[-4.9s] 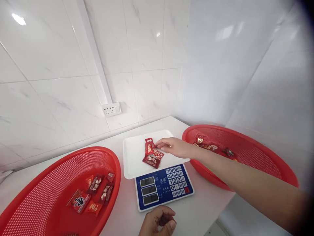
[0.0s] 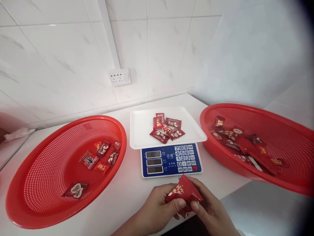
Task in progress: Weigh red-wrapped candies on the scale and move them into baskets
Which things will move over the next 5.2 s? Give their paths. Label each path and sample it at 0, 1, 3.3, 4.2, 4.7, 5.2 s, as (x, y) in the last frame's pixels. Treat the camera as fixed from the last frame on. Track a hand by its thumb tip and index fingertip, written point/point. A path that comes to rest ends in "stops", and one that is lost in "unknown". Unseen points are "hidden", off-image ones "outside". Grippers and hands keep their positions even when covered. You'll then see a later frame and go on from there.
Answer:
small orange candy: hidden hidden (211, 118) (164, 122) stops
red gold-lettered candy packet: (184, 190) (187, 200) hidden (183, 203) (183, 203) (186, 201)
red white-dotted candy: (185, 211) (191, 218) hidden (185, 225) (185, 223) (185, 221)
left hand: (188, 200)/(192, 200) (194, 212)/(194, 216) unknown
right hand: (189, 197)/(183, 177) (197, 199)/(194, 207) (207, 121)/(203, 118) (200, 200)/(194, 202) (186, 195)/(194, 207) (190, 193)/(196, 204)

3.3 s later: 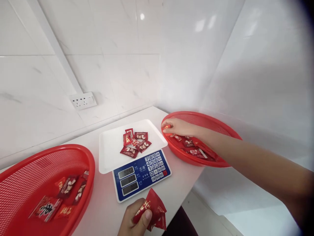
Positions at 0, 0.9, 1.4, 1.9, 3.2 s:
small orange candy: (166, 127) (131, 139) stops
red gold-lettered candy packet: hidden (156, 215) (156, 214) (159, 210) (155, 205)
right hand: (164, 131)/(161, 128) (166, 204)/(166, 208) (157, 204)/(167, 213) (160, 200)/(169, 209) (163, 202)/(162, 210)

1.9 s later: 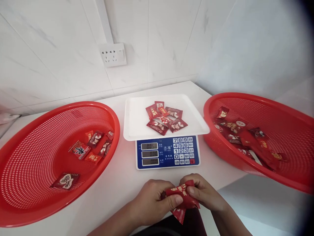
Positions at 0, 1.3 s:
left hand: (183, 197)/(176, 208) (175, 188)/(175, 180)
right hand: (186, 187)/(191, 196) (193, 193)/(186, 197)

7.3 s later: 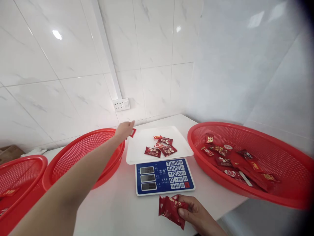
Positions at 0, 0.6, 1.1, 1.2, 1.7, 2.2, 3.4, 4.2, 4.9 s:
dark red candy packet: (153, 152) (156, 152) (133, 146) (129, 145) (111, 140) (96, 168) stops
dark red candy packet: (169, 150) (169, 150) (169, 150) (169, 150) (169, 150) (169, 150) (154, 148) (103, 144) (78, 180)
red candy with gold print: (132, 132) (93, 152) stops
red gold-lettered candy packet: (173, 210) (173, 211) (172, 210) (173, 211) (172, 211) (172, 210) (172, 213) (172, 211) (166, 216)
left hand: (135, 131)/(133, 130) (153, 154)/(161, 141) (162, 152)/(161, 149) (162, 152)/(159, 149) (116, 142)/(114, 141) (176, 148)/(171, 136) (156, 155)/(153, 150) (110, 146)/(106, 142) (175, 226)/(174, 208)
right hand: (178, 209)/(171, 212) (178, 210)/(171, 214) (177, 210)/(171, 214) (177, 210)/(171, 213) (179, 212)/(173, 215) (178, 212)/(170, 212) (178, 211)/(171, 214) (177, 212)/(173, 215) (170, 219)/(166, 216)

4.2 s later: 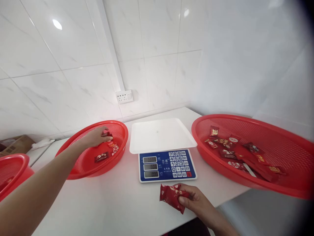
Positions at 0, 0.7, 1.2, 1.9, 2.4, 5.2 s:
dark red candy packet: (106, 134) (85, 167) stops
red gold-lettered candy packet: (173, 197) (165, 200) (157, 167) (163, 126) (165, 135) (162, 131)
left hand: (114, 136)/(110, 132) (176, 209)/(175, 194) (148, 190)/(147, 169) (156, 201)/(158, 180) (159, 203)/(162, 186) (161, 198)/(166, 196)
right hand: (178, 197)/(173, 200) (171, 203)/(167, 201) (164, 168)/(166, 172) (169, 127)/(168, 131) (171, 135)/(169, 130) unknown

